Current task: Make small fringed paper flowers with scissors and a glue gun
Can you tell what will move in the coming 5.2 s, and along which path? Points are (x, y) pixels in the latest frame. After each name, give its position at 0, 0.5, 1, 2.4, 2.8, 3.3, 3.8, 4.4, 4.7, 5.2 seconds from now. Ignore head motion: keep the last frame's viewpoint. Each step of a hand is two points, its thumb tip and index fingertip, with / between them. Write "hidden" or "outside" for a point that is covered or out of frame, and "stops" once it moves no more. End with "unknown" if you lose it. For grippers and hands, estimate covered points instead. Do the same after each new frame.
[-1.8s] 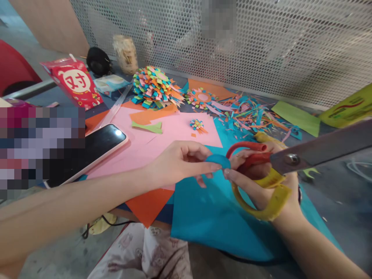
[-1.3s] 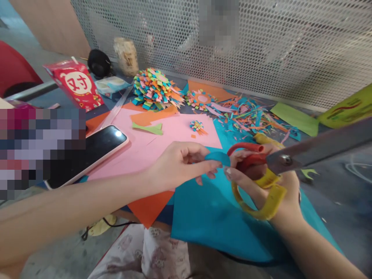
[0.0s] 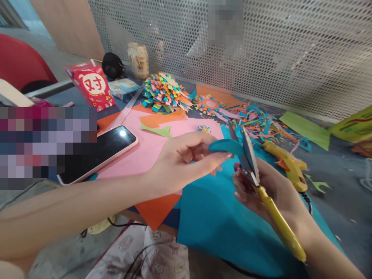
small teal paper circle: (227, 148) (223, 148) (220, 144) (219, 144) (219, 140) (221, 145) stops
left hand: (231, 157)/(221, 158) (229, 156)/(218, 158) (224, 153)/(211, 150) (227, 151)/(209, 147) (231, 144)/(208, 150) (230, 149)/(207, 157) (232, 144)/(210, 154) (236, 146)/(211, 155) (228, 146)/(210, 156) (223, 145)/(211, 153)

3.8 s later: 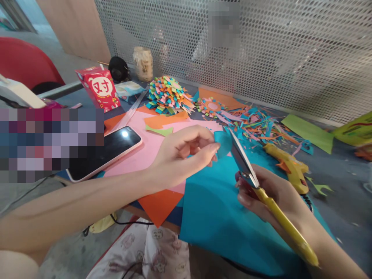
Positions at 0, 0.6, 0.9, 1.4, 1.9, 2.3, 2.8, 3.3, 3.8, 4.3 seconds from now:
small teal paper circle: (223, 143) (225, 144) (224, 145) (224, 143) (225, 145) (225, 146) (224, 144) (223, 152) stops
left hand: (234, 144)/(213, 154) (237, 147)/(213, 155) (230, 147)/(213, 156) (225, 145)/(214, 153) (223, 149)/(214, 155) (220, 151)/(217, 155) (221, 148)/(216, 150) (218, 153)/(213, 158) (217, 153)/(211, 157) (216, 151)/(211, 157)
right hand: (229, 198)/(238, 187) (229, 199)/(238, 186) (228, 199)/(237, 186) (226, 199)/(240, 187) (228, 200)/(239, 188) (227, 199)/(239, 186) (230, 198)/(241, 190) (229, 199)/(243, 190) (227, 201)/(243, 190) (228, 201)/(244, 194)

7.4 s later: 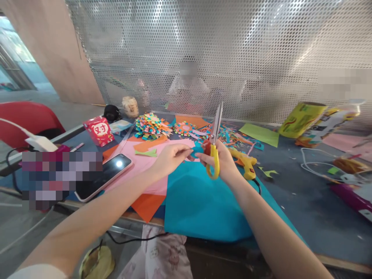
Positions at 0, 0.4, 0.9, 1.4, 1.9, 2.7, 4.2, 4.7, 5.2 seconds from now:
red and yellow handled scissors: (213, 139) (215, 144) (221, 140) (203, 149) (199, 158) (198, 158) (197, 157) (198, 156) (207, 146)
small teal paper circle: (196, 150) (193, 154) (191, 155) (183, 148) (180, 145) (178, 143) (174, 139) (176, 137) (178, 139)
left hand: (193, 150)/(194, 157) (192, 150)/(187, 158) (190, 153)/(187, 160) (185, 147)/(183, 145) (185, 142)/(181, 143) (181, 141)/(179, 142) (177, 137)/(175, 140) (176, 135)/(170, 136) (178, 138)/(176, 138)
right hand: (192, 155)/(207, 147) (190, 158)/(206, 148) (191, 156)/(204, 149) (191, 159)/(199, 158) (186, 170)/(196, 168) (185, 169)/(198, 168) (185, 170)/(200, 169) (187, 166)/(203, 167) (196, 153)/(212, 158)

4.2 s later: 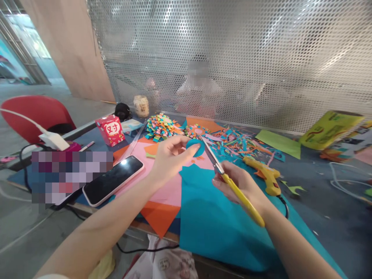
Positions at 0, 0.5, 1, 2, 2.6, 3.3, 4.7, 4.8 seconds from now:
red and yellow handled scissors: (219, 168) (220, 167) (229, 156) (232, 159) (244, 156) (228, 171) stops
small teal paper circle: (195, 147) (198, 144) (197, 146) (209, 169) (213, 159) (208, 153) stops
left hand: (201, 145)/(196, 147) (198, 143)/(190, 142) (198, 145)/(194, 144) (214, 167)/(211, 165) (219, 162)/(204, 166) (209, 154)/(201, 157) (211, 151)/(199, 158) (210, 151)/(199, 157)
right hand: (205, 182)/(221, 181) (208, 177)/(225, 179) (215, 162)/(233, 169) (210, 179)/(221, 167) (223, 168)/(230, 163) (213, 182)/(221, 181) (212, 182)/(225, 182) (212, 182)/(224, 182)

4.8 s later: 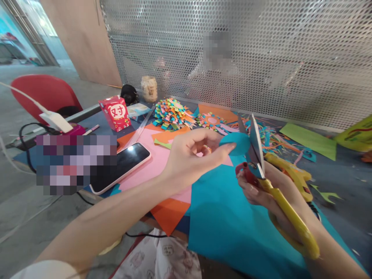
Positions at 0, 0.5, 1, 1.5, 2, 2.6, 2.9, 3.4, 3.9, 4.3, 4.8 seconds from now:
red and yellow handled scissors: (260, 171) (257, 171) (256, 170) (254, 170) (252, 170) (250, 168) (248, 168) (252, 163) (307, 160) (261, 171) (256, 176)
small teal paper circle: (235, 144) (232, 142) (228, 139) (229, 141) (228, 139) (224, 137) (221, 134) (233, 150) (242, 176) (233, 147) (233, 147)
left hand: (243, 145)/(223, 152) (237, 147)/(222, 148) (230, 140)/(220, 145) (228, 142)/(217, 147) (228, 141)/(220, 144) (224, 136)/(217, 141) (224, 134)/(213, 139) (237, 151)/(226, 143) (242, 180)/(238, 177) (237, 150)/(229, 155) (236, 149)/(227, 155)
right hand: (238, 183)/(249, 183) (240, 186)/(245, 181) (239, 184)/(245, 182) (235, 185)/(245, 182) (235, 185)/(243, 181) (232, 184)/(247, 184) (230, 183)/(248, 184) (232, 175)/(243, 170) (246, 167)/(266, 161) (239, 182)/(246, 176) (230, 188)/(242, 181)

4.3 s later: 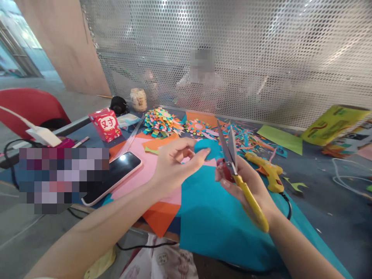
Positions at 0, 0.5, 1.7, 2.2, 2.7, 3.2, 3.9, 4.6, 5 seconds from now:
red and yellow handled scissors: (234, 168) (230, 172) (230, 172) (229, 172) (220, 159) (219, 157) (226, 161) (235, 161) (244, 166)
small teal paper circle: (207, 150) (207, 149) (207, 150) (204, 148) (197, 143) (187, 146) (205, 169) (209, 177) (213, 175)
left hand: (210, 152)/(205, 157) (209, 151)/(204, 156) (209, 152)/(203, 157) (206, 150)/(202, 155) (202, 144)/(200, 136) (191, 144)/(189, 141) (206, 176)/(208, 159) (209, 182)/(213, 155) (209, 178)/(216, 161)
right hand: (217, 179)/(224, 174) (210, 185)/(221, 179) (213, 182)/(221, 180) (210, 184)/(222, 181) (213, 164)/(227, 167) (215, 163)/(223, 162) (208, 173)/(222, 164) (208, 175)/(222, 167) (210, 175)/(227, 166)

